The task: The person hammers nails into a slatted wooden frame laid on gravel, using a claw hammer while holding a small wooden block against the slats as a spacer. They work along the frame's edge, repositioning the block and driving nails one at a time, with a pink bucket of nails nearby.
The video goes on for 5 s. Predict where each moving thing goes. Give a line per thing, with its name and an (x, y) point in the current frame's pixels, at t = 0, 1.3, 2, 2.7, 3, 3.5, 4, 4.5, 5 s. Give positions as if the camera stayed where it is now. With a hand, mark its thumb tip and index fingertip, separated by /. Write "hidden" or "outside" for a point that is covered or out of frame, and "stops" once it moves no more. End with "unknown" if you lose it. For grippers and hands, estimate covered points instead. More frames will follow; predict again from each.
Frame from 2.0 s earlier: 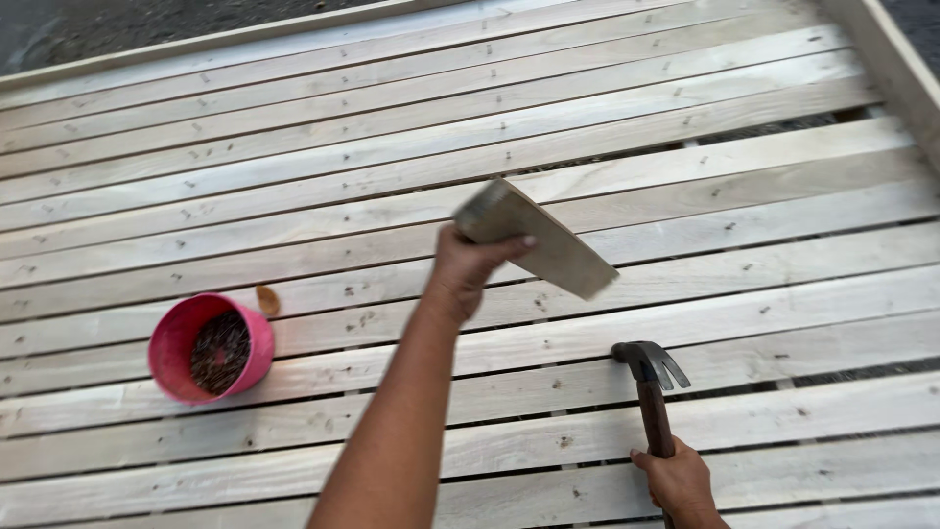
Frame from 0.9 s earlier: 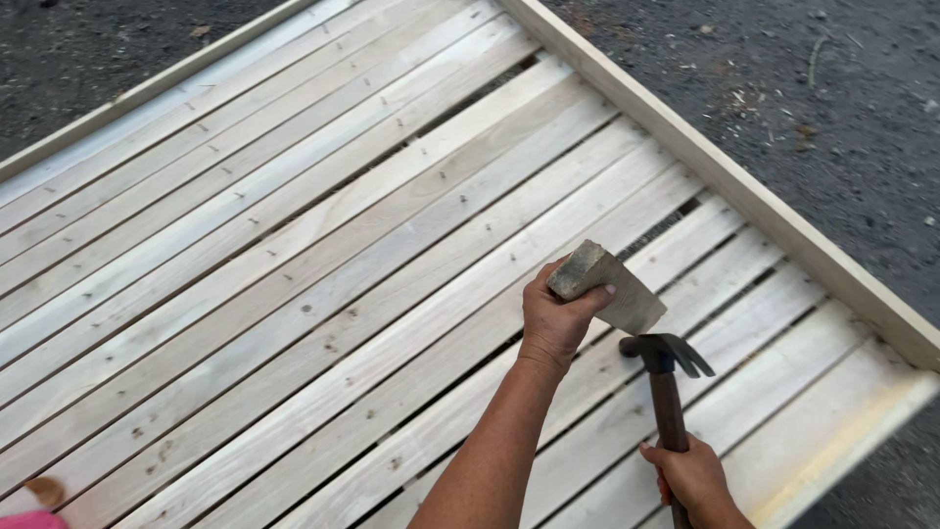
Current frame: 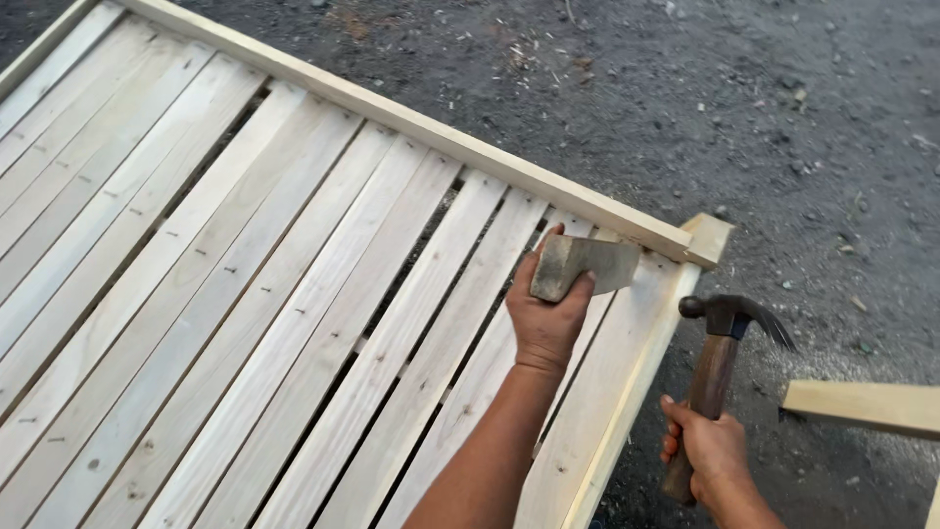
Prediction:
claw hammer with wooden handle: (711, 379) (652, 254) (655, 290) (647, 293) (623, 292) (629, 285) (625, 286) (649, 294) (601, 310)
tapered wooden block: (583, 267) (585, 226) (583, 242) (585, 248) (582, 257) (584, 256) (583, 259) (585, 253) (579, 266)
left hand: (590, 269)/(563, 230) (594, 235)/(593, 209) (587, 260)/(591, 234) (588, 261)/(590, 240) (589, 266)/(591, 243) (591, 266)/(590, 244) (590, 268)/(591, 246) (592, 270)/(591, 244) (601, 243)/(607, 244)
right hand: (652, 385)/(666, 398) (628, 282)/(639, 288) (621, 311)/(632, 323) (614, 323)/(631, 325) (599, 321)/(613, 332) (606, 317)/(623, 330) (606, 323)/(620, 327) (620, 327)/(634, 339) (593, 345)/(604, 343)

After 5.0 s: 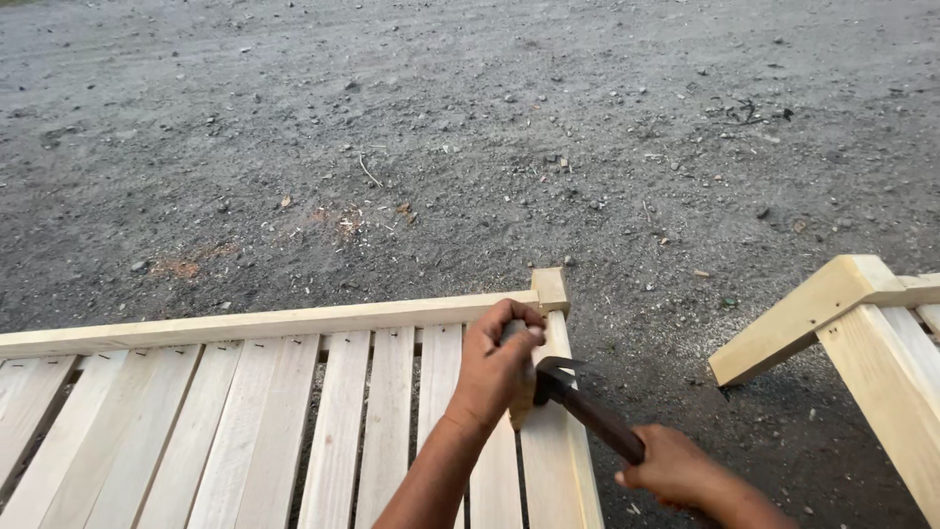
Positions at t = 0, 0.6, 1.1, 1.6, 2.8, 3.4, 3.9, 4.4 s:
claw hammer with wooden handle: (590, 417) (610, 335) (593, 339) (594, 333) (587, 340) (588, 362) (622, 428) (589, 458)
tapered wooden block: (520, 379) (522, 397) (528, 397) (525, 395) (533, 390) (522, 358) (515, 338) (516, 333)
left hand: (527, 324)/(536, 320) (522, 372)/(534, 371) (523, 368)/(537, 370) (523, 368)/(540, 365) (532, 360)/(543, 361) (525, 284)/(531, 287) (522, 236)/(534, 243) (523, 231)/(535, 238)
right hand: (619, 479)/(629, 463) (604, 396)/(624, 407) (598, 395)/(612, 388) (600, 395)/(614, 383) (610, 413)/(616, 391) (610, 423)/(614, 403) (671, 441)/(665, 427) (654, 447)/(639, 438)

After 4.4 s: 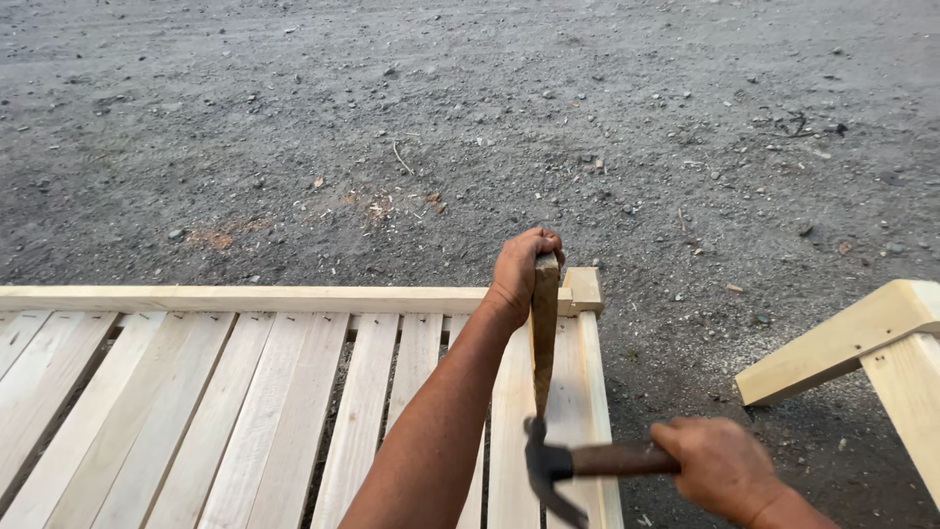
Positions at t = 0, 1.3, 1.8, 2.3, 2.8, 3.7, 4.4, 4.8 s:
claw hammer with wooden handle: (605, 461) (659, 437) (668, 350) (650, 377) (659, 381) (703, 364) (640, 408) (632, 400)
tapered wooden block: (545, 326) (546, 324) (550, 345) (553, 369) (552, 370) (545, 383) (598, 405) (548, 409)
left hand: (562, 223)/(573, 232) (554, 243)/(565, 251) (518, 284)/(557, 290) (534, 313)/(554, 317) (537, 313)/(555, 310) (638, 346)/(636, 369) (623, 342)/(618, 372) (565, 347)/(564, 376)
right hand: (674, 457)/(659, 446) (694, 485)/(692, 458) (660, 424)/(689, 434) (657, 458)/(689, 466) (666, 451)/(703, 465) (689, 430)/(710, 441) (646, 454)/(657, 436) (649, 459)/(663, 448)

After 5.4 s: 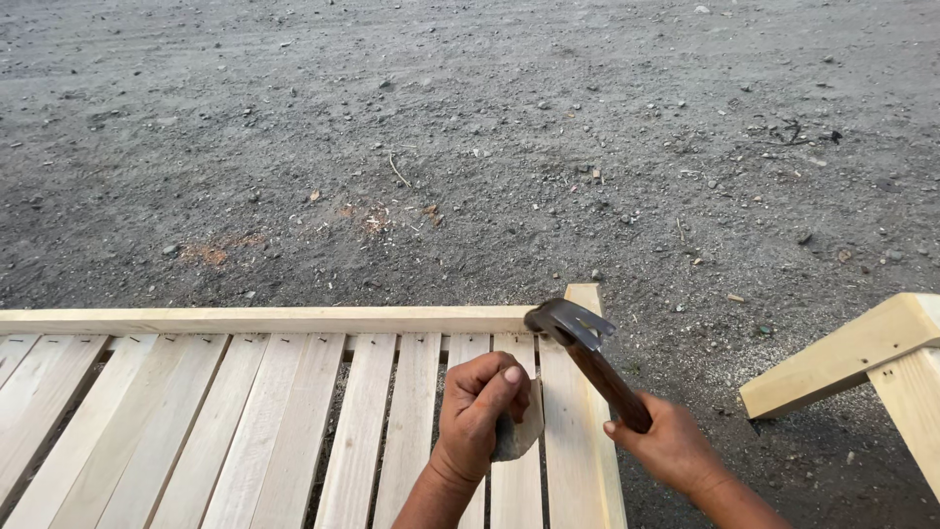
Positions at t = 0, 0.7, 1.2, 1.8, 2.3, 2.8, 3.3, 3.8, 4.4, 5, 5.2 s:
claw hammer with wooden handle: (596, 367) (599, 331) (570, 329) (576, 324) (574, 352) (570, 371) (592, 375) (585, 380) (586, 376) (592, 378) (593, 379)
tapered wooden block: (520, 423) (521, 425) (522, 425) (523, 427) (521, 424) (524, 422) (555, 445) (550, 413) (419, 401) (398, 413) (412, 409)
left hand: (515, 371)/(521, 398) (520, 371)/(525, 401) (521, 369)/(527, 399) (525, 368)/(530, 401) (522, 368)/(528, 398) (527, 363)/(531, 397) (544, 424)/(547, 402) (599, 468)/(611, 479) (371, 332)/(425, 380) (379, 357)/(409, 392) (383, 355)/(417, 391)
right hand: (607, 428)/(622, 425) (587, 392)/(602, 391) (576, 392)/(594, 384) (579, 390)/(590, 374) (589, 421)/(601, 410) (590, 435)/(597, 424) (605, 440)/(617, 436) (583, 422)/(607, 437) (589, 424)/(613, 440) (594, 426)/(621, 444) (595, 428)/(620, 447)

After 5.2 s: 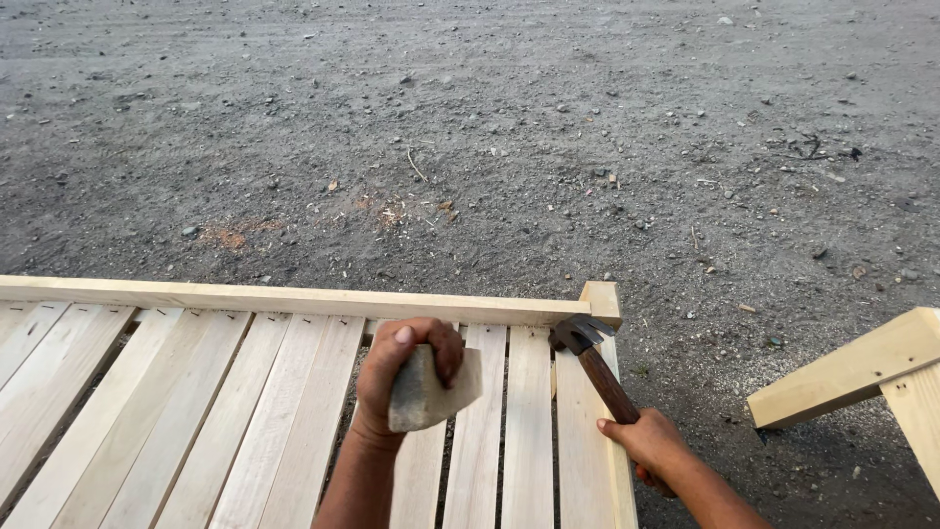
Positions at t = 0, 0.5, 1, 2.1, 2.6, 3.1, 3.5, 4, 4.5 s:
claw hammer with wooden handle: (602, 378) (599, 372) (624, 368) (536, 378) (551, 374) (548, 343) (543, 337) (538, 356) (529, 370)
tapered wooden block: (433, 386) (467, 394) (447, 380) (442, 381) (446, 384) stops
left hand: (408, 332)/(438, 371) (457, 337)/(482, 377) (397, 311)/(444, 351) (390, 312)/(431, 349) (392, 315)/(435, 351) (394, 319)/(436, 353) (396, 319)/(438, 355) stops
right hand: (602, 425)/(626, 446) (601, 419)/(625, 436) (623, 416)/(647, 435) (549, 431)/(568, 434) (561, 428)/(580, 430) (540, 395)/(558, 401) (534, 394)/(551, 400) (534, 400)/(556, 404) (533, 417)/(554, 419)

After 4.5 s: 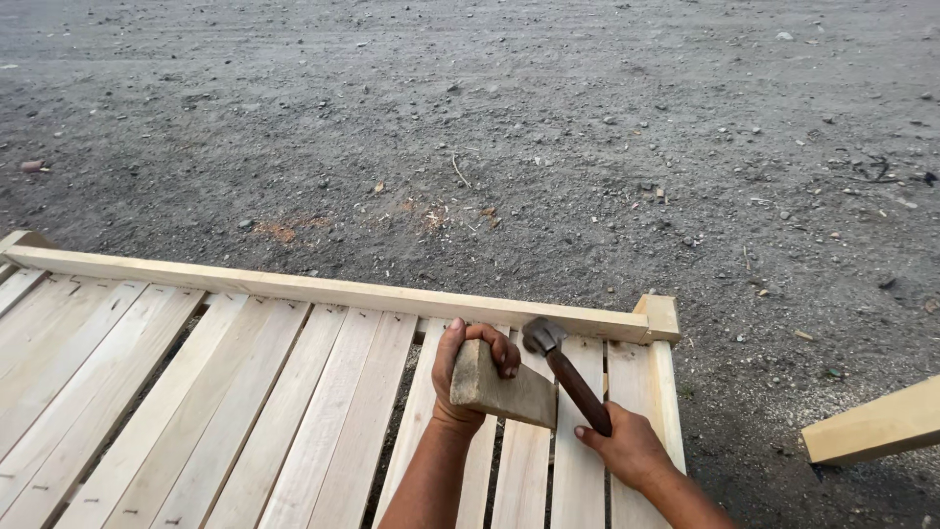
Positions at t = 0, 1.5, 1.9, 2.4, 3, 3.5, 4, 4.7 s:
claw hammer with wooden handle: (571, 381) (584, 361) (577, 372) (578, 373) (578, 372) (579, 373) (572, 383) (575, 385)
tapered wooden block: (501, 386) (500, 388) (501, 385) (505, 383) (503, 382) (506, 383) (512, 398) (517, 408)
left hand: (456, 318)/(495, 354) (453, 318)/(492, 356) (458, 314)/(497, 352) (461, 311)/(499, 349) (461, 309)/(497, 347) (462, 304)/(503, 342) (478, 333)/(515, 372) (499, 346)/(532, 388)
right hand: (574, 428)/(595, 432) (578, 409)/(595, 417) (576, 422)/(590, 426) (578, 421)/(592, 425) (578, 421)/(593, 429) (578, 421)/(594, 430) (574, 426)/(596, 430) (579, 432)/(598, 438)

